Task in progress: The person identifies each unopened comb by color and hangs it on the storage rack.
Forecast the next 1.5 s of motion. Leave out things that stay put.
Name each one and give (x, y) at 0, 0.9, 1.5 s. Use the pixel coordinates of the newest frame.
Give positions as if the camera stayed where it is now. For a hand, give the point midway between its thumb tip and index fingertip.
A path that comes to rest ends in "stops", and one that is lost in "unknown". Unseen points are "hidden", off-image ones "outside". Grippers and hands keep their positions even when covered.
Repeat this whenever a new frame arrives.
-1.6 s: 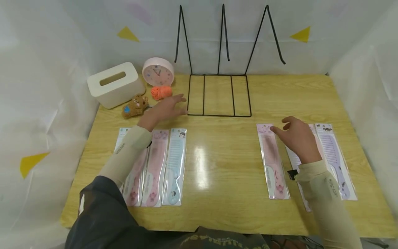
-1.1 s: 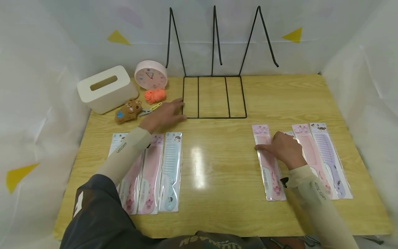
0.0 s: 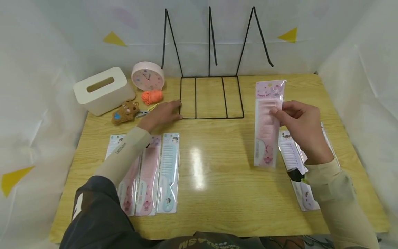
pink comb in packet: hidden (250, 79) (245, 57)
right hand: (274, 109) (270, 86) (259, 57)

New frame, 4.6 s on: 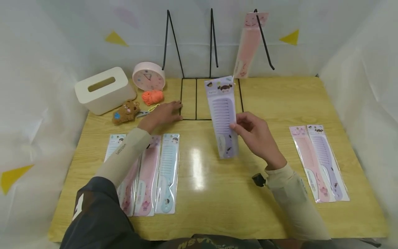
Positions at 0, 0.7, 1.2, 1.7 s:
purple comb in packet: (223, 118) (218, 100) (215, 85) (211, 68)
right hand: (234, 124) (227, 104) (222, 89) (218, 74)

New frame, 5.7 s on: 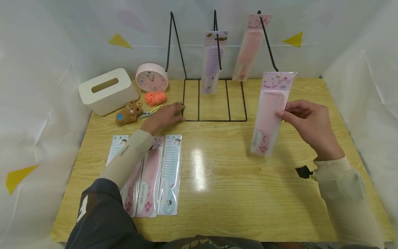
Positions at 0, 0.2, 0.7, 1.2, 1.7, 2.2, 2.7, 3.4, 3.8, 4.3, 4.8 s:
pink comb in packet: (271, 113) (268, 108) (261, 86) (254, 69) (254, 64) stops
purple comb in packet: (321, 143) (321, 143) (321, 143) (321, 143) (321, 143) (321, 143) (321, 143) (327, 163) (310, 158) (264, 130) (224, 110)
right hand: (282, 113) (279, 106) (270, 86) (264, 70) (270, 76) (304, 109) (334, 137) (331, 156) (316, 149) (272, 127) (234, 109)

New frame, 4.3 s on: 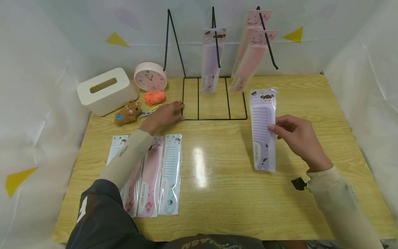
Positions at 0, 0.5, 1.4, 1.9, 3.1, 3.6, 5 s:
purple comb in packet: (264, 130) (223, 110) (216, 80) (213, 73) stops
light blue comb in packet: (170, 174) (170, 174) (170, 174) (170, 174) (170, 174) (170, 171) (170, 104)
right hand: (272, 126) (234, 108) (224, 80) (228, 80) (242, 113) stops

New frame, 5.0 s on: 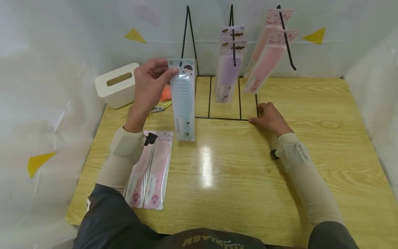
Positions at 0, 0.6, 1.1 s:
light blue comb in packet: (183, 100) (192, 57) (193, 50)
left hand: (177, 67) (183, 32) (184, 26)

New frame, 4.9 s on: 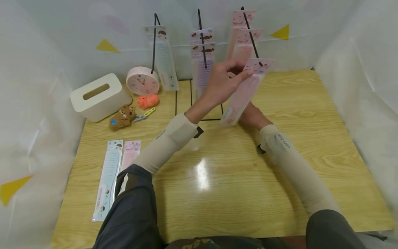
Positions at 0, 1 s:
pink comb in packet: (244, 92) (246, 67)
left hand: (253, 72) (249, 48)

